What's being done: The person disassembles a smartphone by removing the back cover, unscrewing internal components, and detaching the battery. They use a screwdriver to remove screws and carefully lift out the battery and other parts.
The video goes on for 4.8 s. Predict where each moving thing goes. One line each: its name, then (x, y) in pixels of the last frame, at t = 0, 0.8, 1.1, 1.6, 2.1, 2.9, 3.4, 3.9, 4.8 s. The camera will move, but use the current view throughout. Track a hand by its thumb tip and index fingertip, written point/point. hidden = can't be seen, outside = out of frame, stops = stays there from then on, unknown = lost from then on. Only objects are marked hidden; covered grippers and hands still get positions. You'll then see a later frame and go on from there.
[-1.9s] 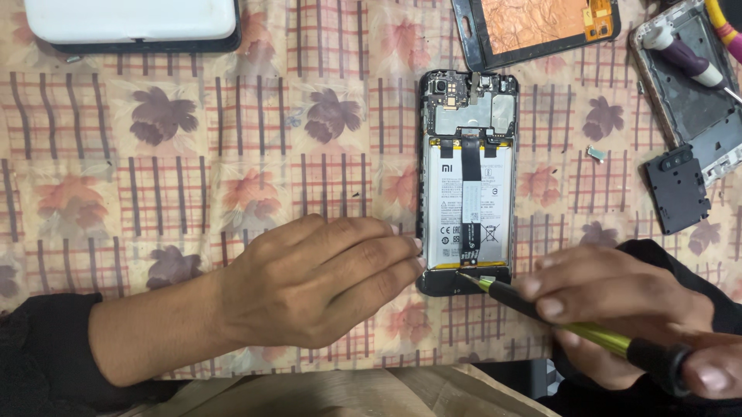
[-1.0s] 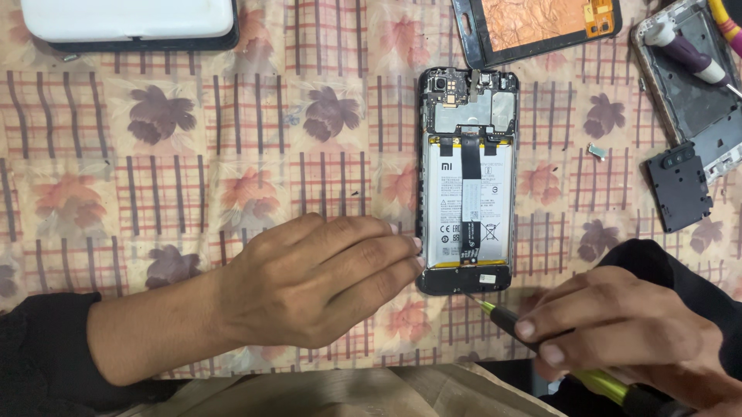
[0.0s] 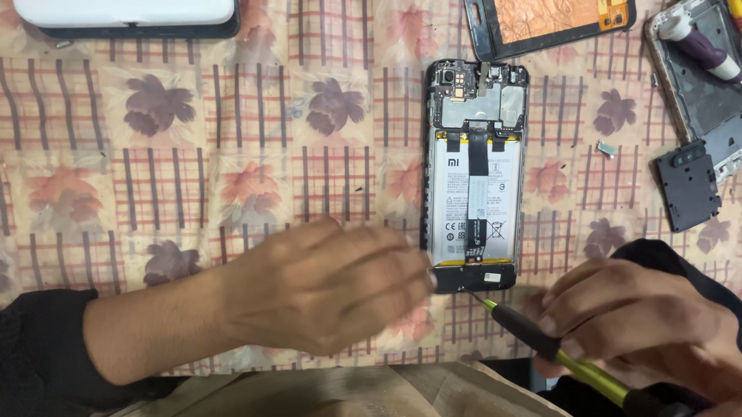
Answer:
green and black screwdriver: (568, 359) (561, 355) (567, 354) (552, 366) (561, 357) (559, 355) (544, 365) (548, 363) (538, 358)
left hand: (421, 292)/(434, 271) (386, 406)/(431, 296) (389, 405)/(424, 294) (390, 408)/(427, 298) (392, 409)/(426, 296) (392, 410)/(421, 295) (391, 404)/(425, 296) stops
right hand: (559, 375)/(603, 366) (515, 362)/(535, 322) (520, 378)/(591, 377) (535, 386)/(597, 345) (547, 376)/(553, 350) (540, 367)/(527, 334) (518, 369)/(545, 338) (564, 372)/(555, 349) (510, 371)/(528, 342)

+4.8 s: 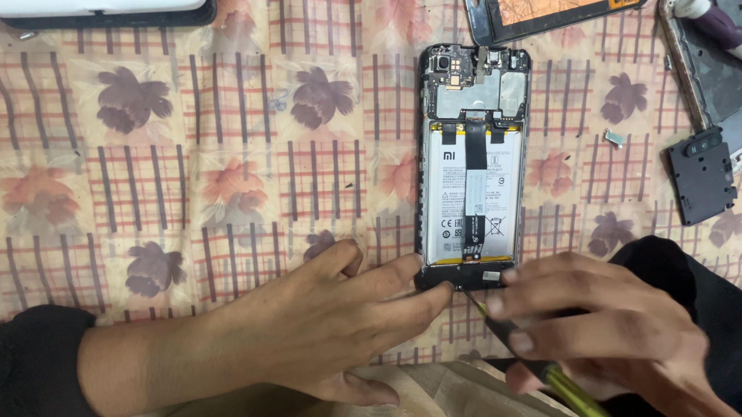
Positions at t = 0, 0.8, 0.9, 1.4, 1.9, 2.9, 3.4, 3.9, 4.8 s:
green and black screwdriver: (545, 368) (553, 366) (559, 367) (579, 344) (570, 345) (572, 348) (572, 348) (572, 350) (533, 274)
left hand: (391, 405)/(421, 293) (393, 404)/(423, 294) (393, 403)/(423, 293) (392, 401)/(422, 298) (395, 404)/(422, 300) (391, 403)/(422, 297) (393, 404)/(420, 294) (392, 405)/(419, 299) (403, 323)/(434, 293)
right hand: (514, 380)/(534, 351) (537, 380)/(507, 344) (561, 382)/(542, 349) (562, 342)/(520, 308) (568, 368)/(549, 328) (556, 370)/(600, 336) (544, 359)/(572, 329) (560, 360)/(577, 349) (498, 313)/(497, 230)

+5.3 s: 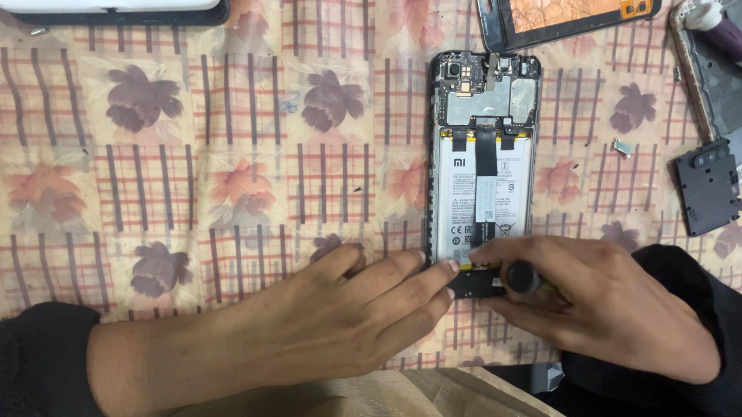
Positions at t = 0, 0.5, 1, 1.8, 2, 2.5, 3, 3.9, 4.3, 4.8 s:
green and black screwdriver: (531, 280) (541, 273) (530, 277) (546, 285) (532, 302) (514, 350) (685, 373) (519, 246) (518, 246) (519, 252)
left hand: (408, 320)/(437, 293) (413, 322)/(461, 285) (412, 321)/(454, 279) (413, 325)/(449, 286) (411, 316)/(443, 279) (408, 315)/(437, 277) (409, 322)/(444, 296) (408, 323)/(447, 286) (400, 318)/(439, 297) (400, 320)/(441, 301)
right hand: (497, 308)/(486, 252) (501, 308)/(515, 271) (523, 290)/(509, 259) (508, 322)/(503, 251) (500, 313)/(502, 266) (492, 304)/(505, 274) (667, 356)/(603, 320) (520, 310)/(517, 262) (517, 308)/(514, 257) (510, 313)/(519, 262)

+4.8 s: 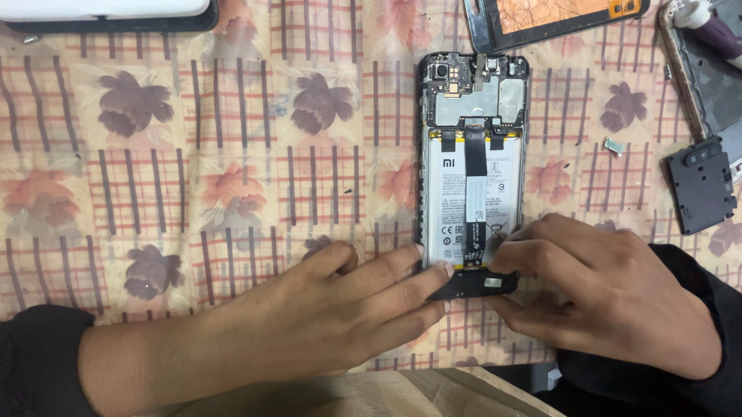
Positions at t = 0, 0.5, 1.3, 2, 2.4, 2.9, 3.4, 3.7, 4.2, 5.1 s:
green and black screwdriver: (510, 250) (512, 280) (601, 331) (562, 350) (551, 366) (571, 365) (571, 361) (566, 368) (558, 363) (537, 395)
left hand: (391, 319)/(432, 301) (394, 320)/(427, 299) (398, 328)/(445, 301) (406, 358)/(437, 289) (410, 367)/(439, 289) (408, 371)/(435, 292) (407, 378)/(438, 291) (403, 381)/(438, 292) (401, 383)/(439, 293) (425, 347)/(430, 296)
right hand: (502, 312)/(510, 261) (479, 300)/(499, 271) (646, 410)/(669, 414) (615, 392)/(611, 380) (570, 374)/(575, 349) (541, 367)/(582, 343) (541, 371)/(591, 341) (554, 386)/(560, 365) (527, 384)/(525, 345) (598, 408)/(599, 404)

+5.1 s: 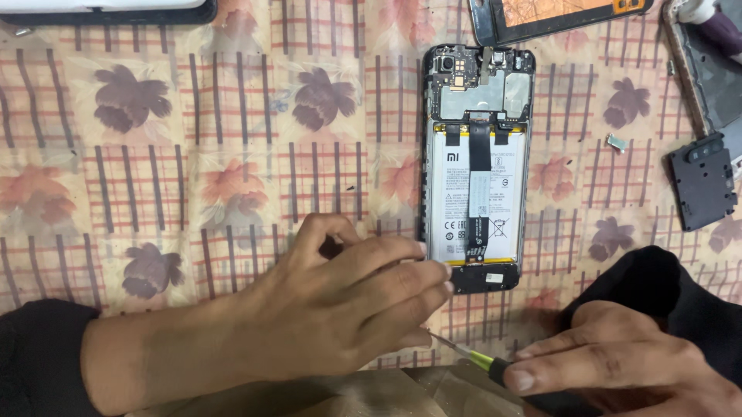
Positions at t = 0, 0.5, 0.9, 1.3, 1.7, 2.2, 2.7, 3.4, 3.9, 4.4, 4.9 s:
green and black screwdriver: (539, 390) (604, 343) (613, 343) (585, 348) (580, 348) (569, 350) (575, 342) (567, 349) (606, 373) (533, 298) (528, 267)
left hand: (428, 343)/(433, 291) (375, 230)/(361, 235) (317, 179)/(322, 176) (404, 348)/(431, 306) (409, 359)/(432, 293) (404, 369)/(430, 296) (401, 373)/(433, 297) (397, 376)/(433, 297) (402, 375)/(433, 299) (400, 369)/(424, 285) (406, 364)/(440, 285)
right hand: (601, 404)/(602, 400) (581, 355)/(593, 349) (600, 346)/(595, 306) (550, 356)/(581, 320) (543, 345)/(568, 314) (566, 366)/(587, 331) (558, 370)/(560, 323) (548, 347)/(582, 336) (586, 355)/(586, 350) (543, 302)/(527, 274) (508, 301)/(519, 264)

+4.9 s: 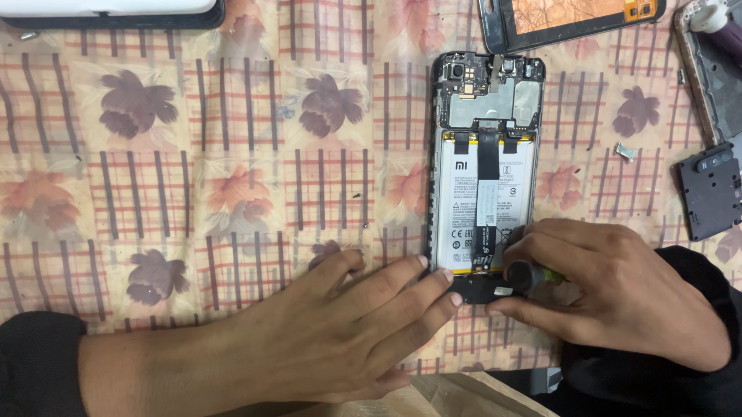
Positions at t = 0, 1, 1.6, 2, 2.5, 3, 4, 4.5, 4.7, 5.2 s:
green and black screwdriver: (533, 276) (611, 315) (600, 348) (622, 345) (595, 342) (596, 346) (600, 347) (591, 334) (579, 335) (571, 288)
black speaker cover with small white label: (479, 290) (468, 345) (455, 336) (368, 142) (353, 139) (364, 141) (352, 117) (342, 120) (347, 122) hidden
left hand: (411, 376)/(445, 296) (414, 354)/(442, 317) (415, 354)/(425, 318) (341, 161)/(320, 151) (339, 149)/(324, 154) (341, 154)/(323, 161) (323, 120)/(295, 105) (309, 125)/(268, 113) (307, 103)/(284, 97) (349, 121)/(364, 95)
right hand: (513, 310)/(523, 273) (490, 344)/(492, 349) (498, 347)/(499, 348) (518, 312)/(487, 331) (504, 308)/(499, 322) (506, 308)/(499, 317) (509, 312)/(505, 307) (519, 309)/(508, 293) (515, 298)/(514, 260) (517, 266)/(517, 233)

